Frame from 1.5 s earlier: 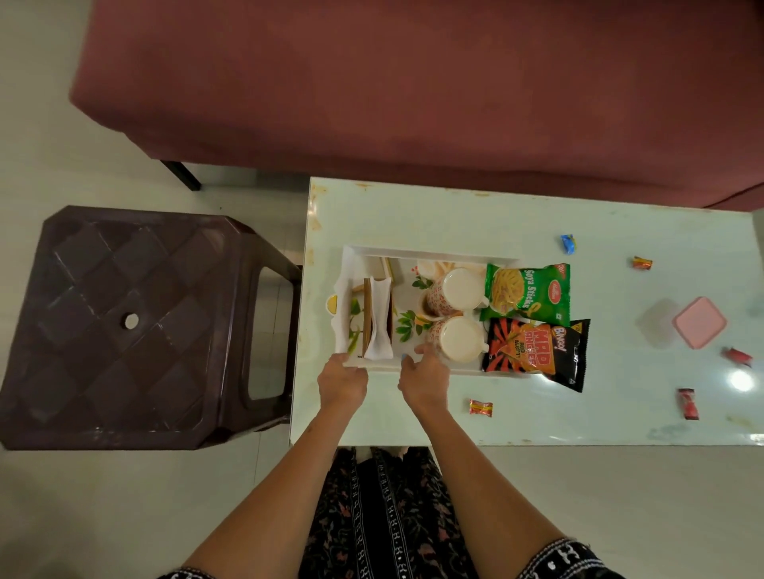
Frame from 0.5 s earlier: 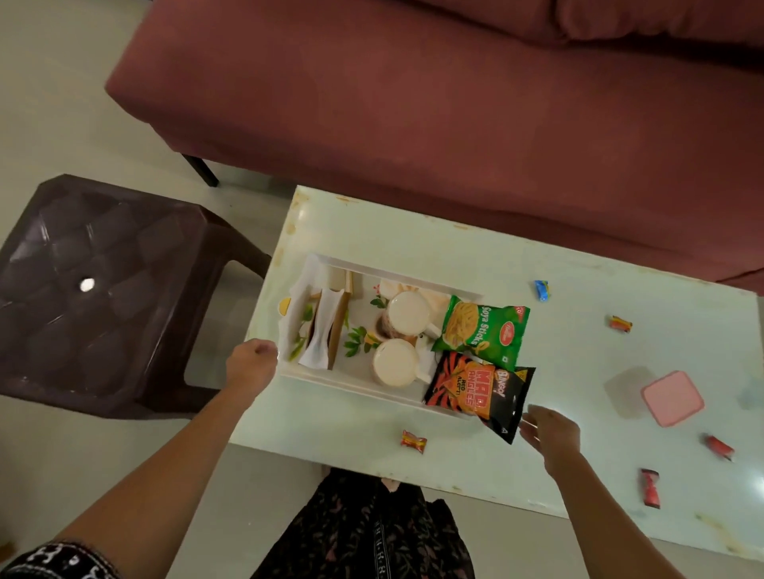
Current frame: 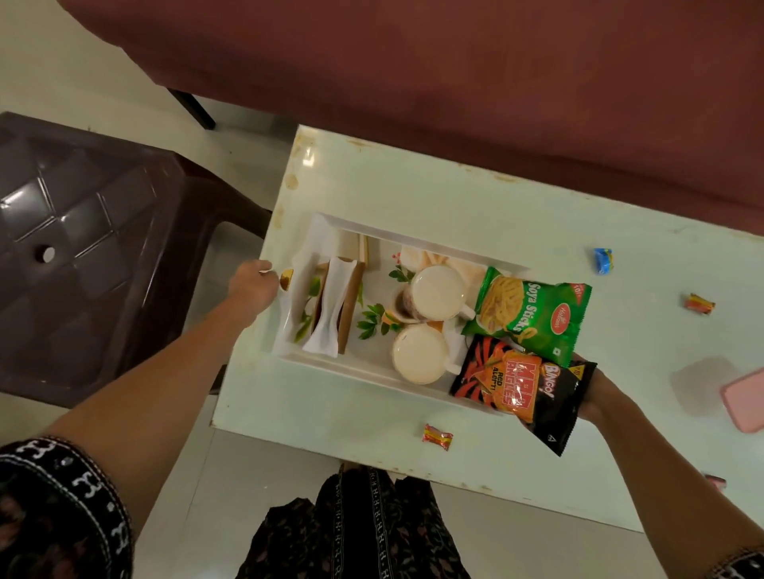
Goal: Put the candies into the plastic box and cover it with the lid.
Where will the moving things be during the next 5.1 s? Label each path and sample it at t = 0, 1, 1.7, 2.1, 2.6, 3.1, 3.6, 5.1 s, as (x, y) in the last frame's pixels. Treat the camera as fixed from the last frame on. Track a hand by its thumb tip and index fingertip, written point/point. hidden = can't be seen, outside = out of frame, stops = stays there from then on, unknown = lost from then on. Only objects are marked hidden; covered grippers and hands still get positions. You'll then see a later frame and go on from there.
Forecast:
white serving tray with mugs and snacks: (403, 314) (427, 321) (545, 355) (538, 349) (528, 348) stops
clear plastic box: (745, 402) (745, 402) (745, 402) (745, 402) (745, 402) (745, 402) (761, 403) (735, 426)
pink plastic lid: (748, 401) (748, 401) (748, 401) (748, 401) (748, 401) (748, 401) outside outside
left hand: (274, 274)/(270, 265) (302, 287)/(299, 273) (403, 327)/(398, 308) (415, 330)/(410, 311) (412, 332)/(414, 317) (458, 297)/(467, 315) (728, 439)/(721, 437) outside/(746, 442)
right hand: (546, 347)/(530, 357) (582, 373)/(580, 379) (709, 391)/(720, 404) (688, 381)/(683, 388) (670, 383)/(662, 387) outside/(752, 397) outside outside

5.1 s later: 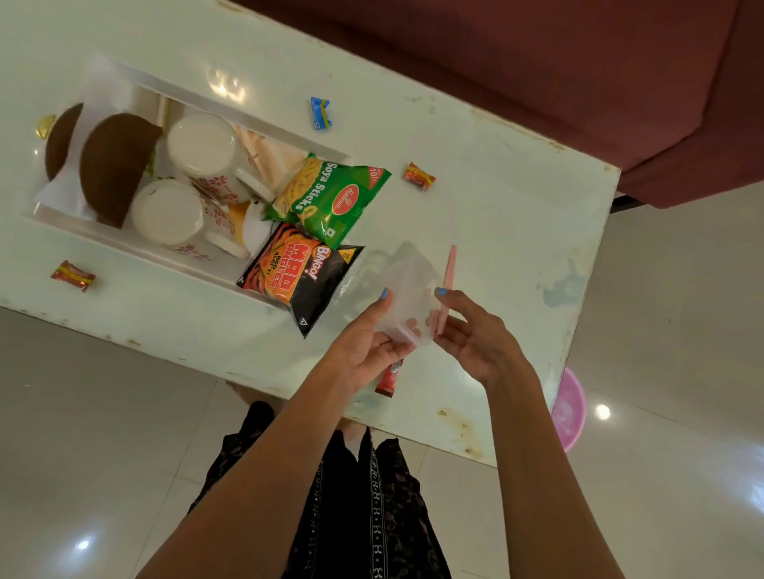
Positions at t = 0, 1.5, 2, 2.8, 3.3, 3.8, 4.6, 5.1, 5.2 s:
clear plastic box: (408, 295) (415, 272) stops
pink plastic lid: (446, 290) (487, 260) stops
red wrapped candy: (388, 380) (393, 368) (398, 333) (406, 277) (406, 277) (406, 277) hidden hidden hidden
red wrapped candy: (419, 326) (434, 363) (422, 270) stops
orange wrapped candy: (73, 276) (73, 276) (73, 276) (185, 309) (242, 327) (385, 368) (413, 294) stops
orange wrapped candy: (418, 177) (418, 177) (418, 177) (418, 177) (417, 175) (456, 189) hidden hidden hidden
blue wrapped candy: (320, 113) (320, 113) (320, 113) (320, 113) (320, 113) (320, 113) (320, 113) (344, 116) (351, 117)
left hand: (395, 293)/(403, 305) (394, 356)/(398, 360) (404, 319)/(405, 306) (107, 294)/(97, 277) (248, 345)/(243, 329) (383, 381)/(389, 361) (397, 229)/(406, 206) (305, 110)/(330, 102) (304, 106)/(325, 104)
right hand: (431, 300)/(431, 307) (429, 357)/(433, 352) (452, 280)/(452, 270) (423, 260)/(418, 253) (422, 189)/(418, 172) (458, 193)/(451, 187) (445, 259)/(436, 244) (418, 183)/(417, 169) (417, 186)/(417, 171)

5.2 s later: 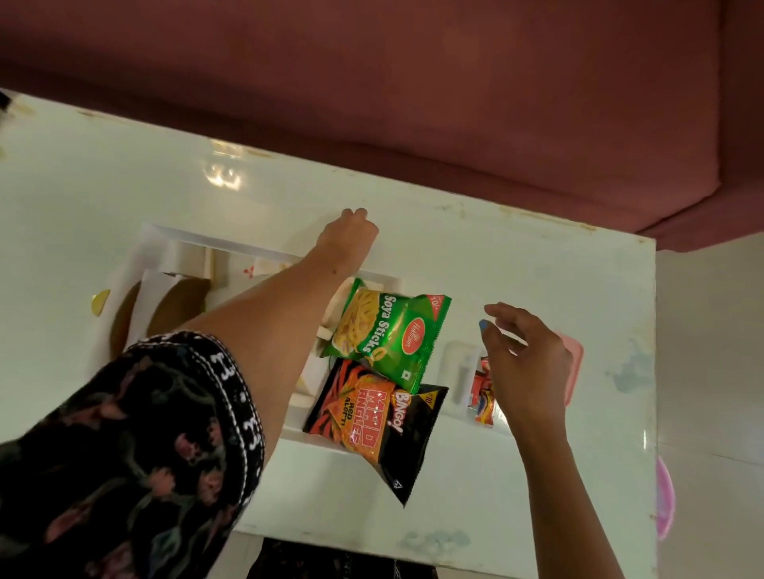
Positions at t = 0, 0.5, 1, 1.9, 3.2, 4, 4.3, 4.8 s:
clear plastic box: (482, 388) (482, 388) (498, 392) (479, 430) (480, 450) (482, 454) (481, 453) (481, 430)
pink plastic lid: (567, 367) (567, 367) (567, 367) (526, 430) (491, 452) (493, 455) (492, 456) (488, 432)
blue wrapped candy: (398, 246) (436, 252) (455, 335) (485, 467) hidden hidden hidden hidden
left hand: (348, 240)/(365, 231) (449, 275)/(435, 266) (509, 416)/(493, 384) (473, 468)/(479, 435) (485, 503)/(462, 405) (481, 500)/(464, 407) (484, 499)/(466, 406) (462, 488)/(433, 430)
right hand: (492, 320)/(488, 304) (526, 356)/(521, 340) (571, 387)/(580, 375) (497, 446)/(553, 415) (514, 500)/(508, 401) (513, 503)/(506, 406) (512, 504)/(503, 407) (512, 455)/(510, 443)

